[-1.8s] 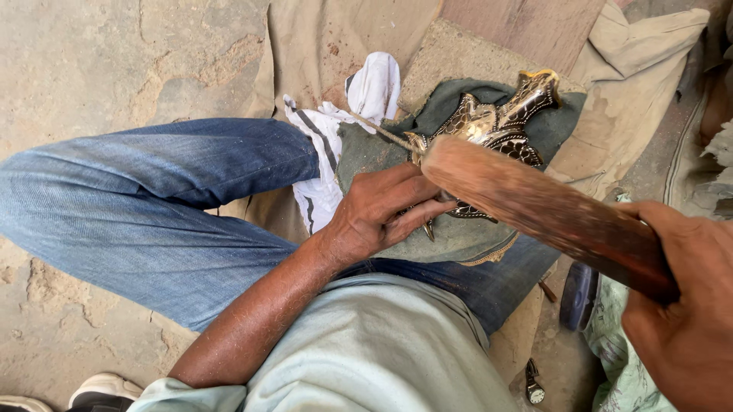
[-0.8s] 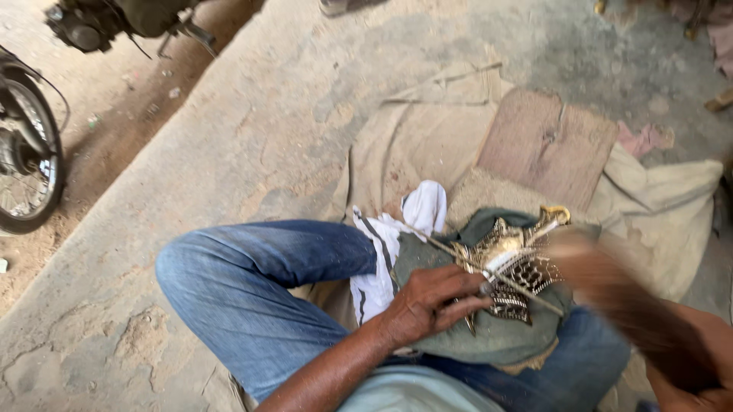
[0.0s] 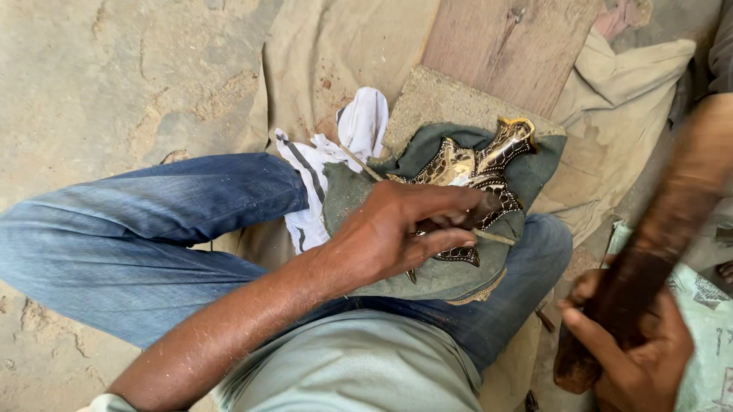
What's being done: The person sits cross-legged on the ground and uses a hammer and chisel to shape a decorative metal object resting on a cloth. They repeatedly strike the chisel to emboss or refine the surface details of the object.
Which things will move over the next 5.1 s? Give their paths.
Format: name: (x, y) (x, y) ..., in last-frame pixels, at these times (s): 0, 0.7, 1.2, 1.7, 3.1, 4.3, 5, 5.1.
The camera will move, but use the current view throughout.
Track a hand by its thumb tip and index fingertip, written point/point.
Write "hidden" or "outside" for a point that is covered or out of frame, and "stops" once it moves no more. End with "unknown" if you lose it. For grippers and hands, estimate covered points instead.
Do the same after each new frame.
wooden mallet stick: (651, 252) (650, 278) (634, 289) (653, 335) (663, 310) (650, 310) (661, 297) (670, 299)
dark metal chisel: (475, 209) (537, 251) (532, 243) (535, 237) (535, 243) (529, 244) (526, 233) (527, 234)
left hand: (475, 245)/(494, 194) (488, 239)/(536, 236) (507, 263)/(563, 230) (520, 246)/(568, 223) (515, 257)/(574, 227) (510, 241)/(563, 228) (504, 258)/(552, 219) (506, 259)/(557, 220)
right hand: (571, 316)/(607, 276) (594, 332)/(609, 308) (580, 336)/(601, 308) (593, 329)/(618, 307) (581, 330)/(610, 313) (582, 334)/(613, 310) (588, 344)/(605, 323) (595, 335)/(615, 318)

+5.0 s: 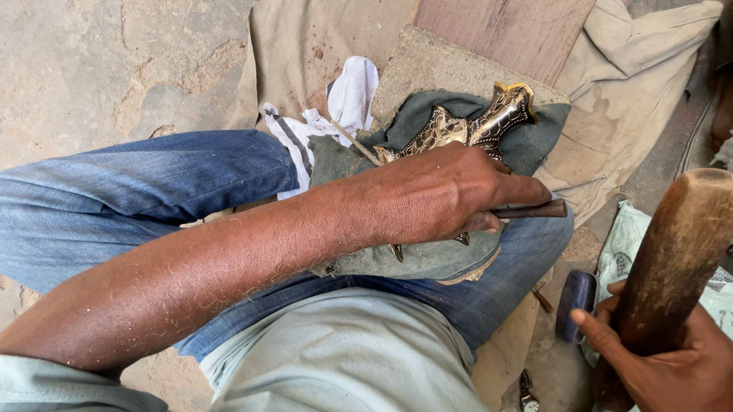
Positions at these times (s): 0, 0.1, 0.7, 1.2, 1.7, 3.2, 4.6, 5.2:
wooden mallet stick: (664, 278) (673, 280) (646, 291) (683, 340) (686, 346) (636, 260) (663, 269) (691, 307)
dark metal chisel: (522, 211) (523, 211) (524, 214) (526, 218) (527, 221) (502, 218) (509, 221) (512, 218)
left hand: (498, 237)/(550, 196) (500, 238)/(555, 196) (504, 237)/(562, 197) (502, 241)/(564, 204) (501, 239)/(566, 208) (489, 245)/(539, 202) stops
right hand: (585, 325)/(603, 304) (593, 315)/(615, 299) (606, 343)/(625, 324) (611, 314)/(623, 316) (598, 335)/(626, 325) (622, 318)/(646, 290) (617, 306)/(633, 288) (610, 303)/(632, 300)

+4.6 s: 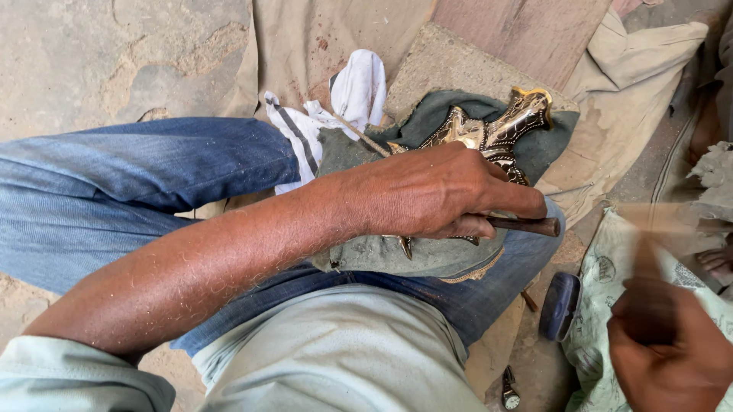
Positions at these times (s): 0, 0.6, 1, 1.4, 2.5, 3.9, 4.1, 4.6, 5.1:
wooden mallet stick: (649, 275) (675, 311) (609, 263) (674, 309) (627, 260) (693, 301) (682, 333) (635, 255) (687, 259)
dark metal chisel: (518, 223) (520, 221) (517, 222) (518, 217) (508, 217) (506, 222) (507, 213) (504, 210) (500, 213)
left hand: (494, 243)/(550, 208) (495, 243)/(551, 210) (494, 242)/(547, 208) (498, 242)/(554, 199) (490, 241)/(535, 202) (486, 241)/(535, 209) (494, 241)/(529, 201) (483, 234)/(518, 199) (486, 241)/(523, 204)
right hand: (605, 308)/(621, 292) (599, 306)/(620, 303) (588, 305)/(611, 285) (614, 297)/(644, 280) (612, 311)/(643, 285) (614, 317)/(638, 313) (608, 311)/(643, 304) (614, 307)/(647, 288) (599, 269)/(625, 242)

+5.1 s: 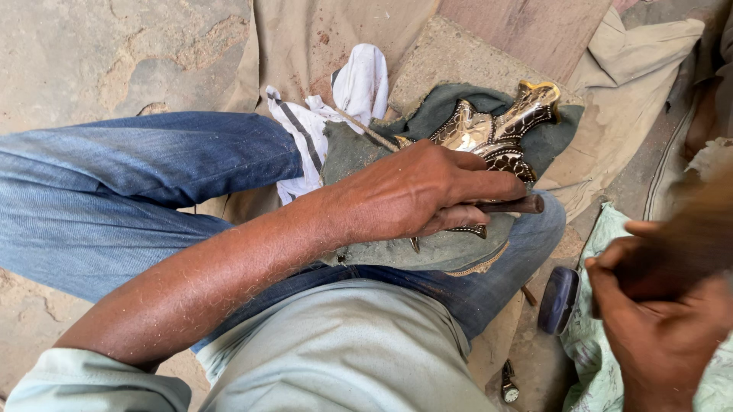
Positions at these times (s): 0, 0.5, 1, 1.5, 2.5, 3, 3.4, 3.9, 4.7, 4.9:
wooden mallet stick: (687, 252) (691, 302) (692, 287) (692, 300) (709, 273) (693, 313) (683, 222) (650, 221) (606, 228) (712, 300)
dark metal chisel: (506, 206) (506, 204) (502, 204) (502, 205) (504, 208) (486, 180) (482, 189) (483, 193) (477, 195) (484, 189)
left hand: (492, 234)/(529, 197) (491, 235)/(527, 194) (489, 231)/(522, 193) (488, 231)/(523, 192) (489, 235)/(521, 202) (473, 216)/(488, 163) (472, 218)/(486, 175) (470, 221)/(486, 182) (471, 219)/(482, 183) (470, 216)/(483, 174)
right hand: (601, 262)/(627, 236) (627, 277)/(653, 274) (625, 278)/(647, 272) (641, 284)/(672, 265) (636, 289)/(659, 289) (621, 291)/(673, 273) (645, 277)/(674, 259) (653, 281)/(699, 241) (638, 291)/(659, 252) (640, 273)/(693, 240)

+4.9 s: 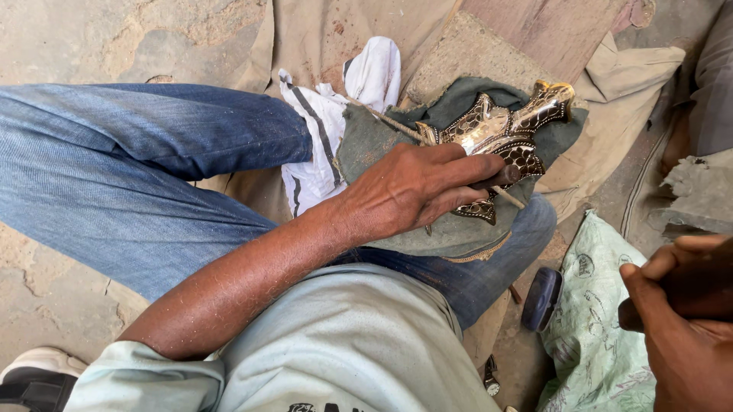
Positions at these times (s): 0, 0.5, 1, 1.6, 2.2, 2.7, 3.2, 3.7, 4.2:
wooden mallet stick: (693, 292) (617, 217) (693, 202) (676, 208) (620, 223) (607, 225) (648, 245) (586, 254) (672, 273)
dark metal chisel: (496, 179) (490, 182) (488, 184) (491, 180) (487, 184) (481, 195) (480, 181) (499, 199) (500, 204)
left hand: (480, 204)/(496, 165) (476, 207)/(489, 172) (475, 208)/(490, 173) (476, 202)/(488, 167) (477, 208)/(489, 172) (472, 214)/(489, 185) (476, 212)/(483, 180) (480, 221)/(498, 186) (482, 223)/(506, 194)
right hand: (629, 267)/(679, 237) (638, 277)/(661, 248) (631, 258)/(665, 239) (645, 261)/(665, 243) (644, 286)/(661, 247) (639, 269)/(655, 265) (602, 306)/(642, 282) (599, 310)/(632, 282) (591, 298)/(626, 288)

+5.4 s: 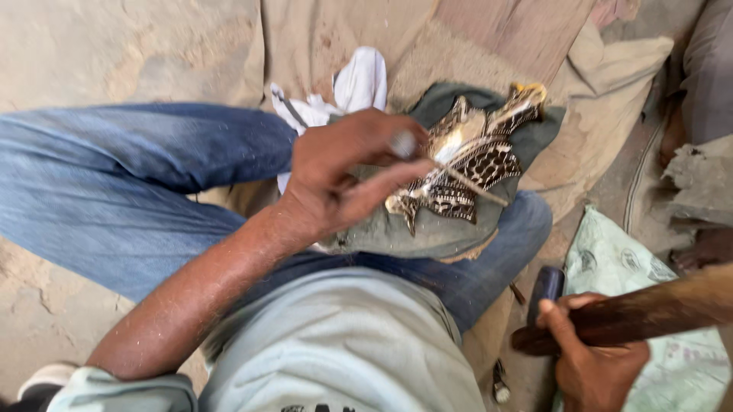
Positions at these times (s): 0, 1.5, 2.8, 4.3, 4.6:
wooden mallet stick: (647, 311) (580, 306) (542, 338) (546, 321) (594, 355)
dark metal chisel: (395, 149) (512, 219) (515, 256) (518, 245) (520, 242)
left hand: (419, 173)/(416, 139) (489, 238)/(532, 214) (480, 261)/(538, 251) (487, 255)/(545, 241) (491, 255)/(549, 239)
right hand: (549, 303)/(566, 306) (504, 319)/(537, 287) (522, 365)/(540, 363) (524, 347)/(548, 336) (521, 339)/(537, 345)

